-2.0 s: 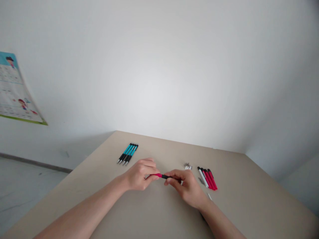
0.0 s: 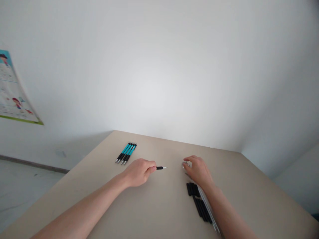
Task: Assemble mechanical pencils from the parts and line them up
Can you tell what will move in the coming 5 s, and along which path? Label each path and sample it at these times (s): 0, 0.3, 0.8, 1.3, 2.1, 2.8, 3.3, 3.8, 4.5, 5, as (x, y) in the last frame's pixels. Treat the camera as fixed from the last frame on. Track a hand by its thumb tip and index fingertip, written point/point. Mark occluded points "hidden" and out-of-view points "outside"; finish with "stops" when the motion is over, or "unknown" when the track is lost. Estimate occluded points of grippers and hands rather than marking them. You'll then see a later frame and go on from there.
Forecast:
pink mechanical pencil with black grip: (155, 168) (155, 168) (155, 168) (155, 169) (155, 169) (156, 172) (157, 169) (161, 163) (162, 162) (161, 165)
silver pencil tip cone: hidden (187, 163) (187, 164) (187, 163) (168, 168) hidden hidden hidden hidden hidden
left hand: (155, 168)/(150, 175) (155, 168)/(150, 175) (155, 168)/(150, 176) (154, 168)/(149, 175) (156, 169)/(151, 176) (155, 172)/(151, 179) (157, 170)/(155, 174) (154, 158)/(150, 167) (153, 153)/(151, 164) (155, 159)/(148, 170)
right hand: (185, 163)/(184, 161) (184, 163)/(182, 162) (185, 164)/(181, 165) (184, 163)/(180, 163) (167, 170)/(164, 169) (166, 172)/(163, 175) (168, 171)/(169, 181) (175, 164)/(181, 178) (176, 162)/(182, 177) (175, 164)/(184, 176)

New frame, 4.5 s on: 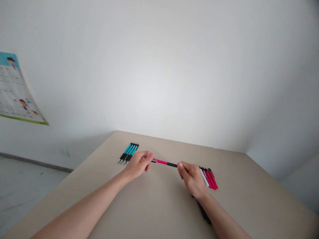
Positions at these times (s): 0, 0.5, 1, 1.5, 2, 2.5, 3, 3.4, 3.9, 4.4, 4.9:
pink mechanical pencil with black grip: (164, 163) (163, 165) (164, 164) (164, 166) (165, 163) (164, 163) (162, 171) (163, 172) (164, 166) (156, 172) (155, 173)
left hand: (155, 154)/(152, 165) (157, 159)/(150, 170) (156, 162)/(154, 168) (158, 161)/(151, 172) (158, 163)/(155, 166) (157, 158)/(151, 168) (157, 169)/(153, 183) (157, 169)/(152, 179) (159, 164)/(155, 168) (159, 157)/(156, 152) (158, 157)/(155, 152)
right hand: (178, 163)/(184, 178) (177, 164)/(187, 177) (178, 162)/(186, 177) (177, 164)/(188, 176) (178, 162)/(186, 176) (177, 163)/(179, 176) (176, 166)/(184, 179) (176, 165)/(186, 178) (177, 163)/(184, 178) (155, 187)/(156, 202) (156, 188)/(158, 201)

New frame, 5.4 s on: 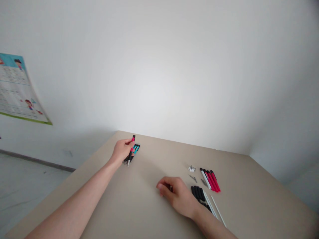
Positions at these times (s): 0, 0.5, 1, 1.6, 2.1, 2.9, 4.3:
pink mechanical pencil with black grip: (131, 151) (124, 145) (140, 152) (141, 153) (141, 155) (139, 151) (142, 148)
left hand: (135, 142)/(135, 141) (126, 144)/(126, 145) (142, 151)/(142, 152) (142, 153)/(140, 154) (140, 156)/(136, 158) (139, 152)/(134, 154) (138, 155)/(142, 146)
right hand: (160, 185)/(159, 194) (161, 188)/(161, 196) (160, 186)/(160, 195) (160, 187)/(160, 196) (161, 187)/(161, 196) (161, 189)/(161, 197) (210, 167)/(207, 169)

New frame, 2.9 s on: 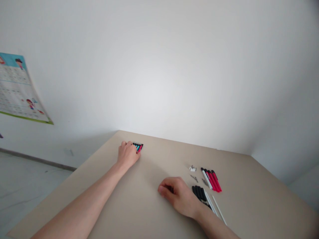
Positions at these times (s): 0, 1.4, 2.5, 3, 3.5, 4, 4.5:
pink pencil barrel: (217, 181) hidden (163, 173) (161, 170) stops
thin white refill tube: (220, 210) (220, 210) (220, 210) (220, 210) (220, 210) (227, 227) (188, 208)
left hand: (139, 151)/(135, 154) (139, 154)/(142, 146) (160, 174)/(160, 179) (155, 170)/(157, 174) (155, 171)/(157, 174) stops
right hand: (161, 188)/(161, 196) (211, 166)/(208, 168) (166, 174)/(163, 174) (197, 168)/(196, 173) (213, 190)/(210, 191) (216, 200)/(212, 196) (187, 188)/(191, 192)

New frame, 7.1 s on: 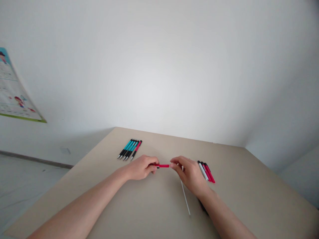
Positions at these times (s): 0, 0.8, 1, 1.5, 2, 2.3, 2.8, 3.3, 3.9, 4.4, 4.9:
pink pencil barrel: (160, 165) (159, 165) (159, 167) (159, 165) (158, 162) (158, 165) (157, 164) (151, 165) (150, 163) (151, 165) (151, 166)
thin white refill tube: (185, 197) (177, 183) (178, 181) (178, 169) (174, 160) (168, 164) (165, 165) (163, 164) (162, 162) (163, 164) (163, 165)
left hand: (156, 168)/(157, 172) (157, 167)/(158, 169) (157, 167)/(160, 170) (155, 167)/(158, 169) (154, 163)/(154, 170) (156, 168)/(158, 169) (159, 167)/(165, 167) (158, 165)/(156, 169) (157, 163)/(155, 168) (158, 165)/(154, 171) (158, 166)/(155, 171)
right hand: (173, 164)/(171, 165) (175, 173)/(173, 178) (172, 172)/(172, 177) (175, 169)/(170, 165) (182, 162)/(179, 159) (172, 165)/(169, 166) (174, 163)/(172, 167) (196, 155)/(195, 158) (198, 166)/(196, 170) (204, 191)/(208, 193) (196, 189)/(198, 192)

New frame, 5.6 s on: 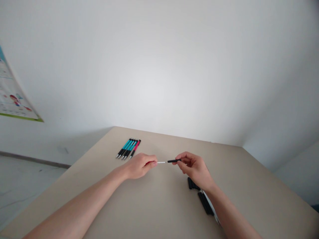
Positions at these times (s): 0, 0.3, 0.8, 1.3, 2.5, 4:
black plastic pencil tube: (174, 161) (173, 161) (176, 157) (196, 159) (180, 167) (179, 166)
right hand: (177, 162)/(176, 161) (176, 163)/(174, 162) (178, 157)/(179, 158) (196, 150)/(194, 148) (172, 167)/(170, 169) (177, 167)/(171, 151)

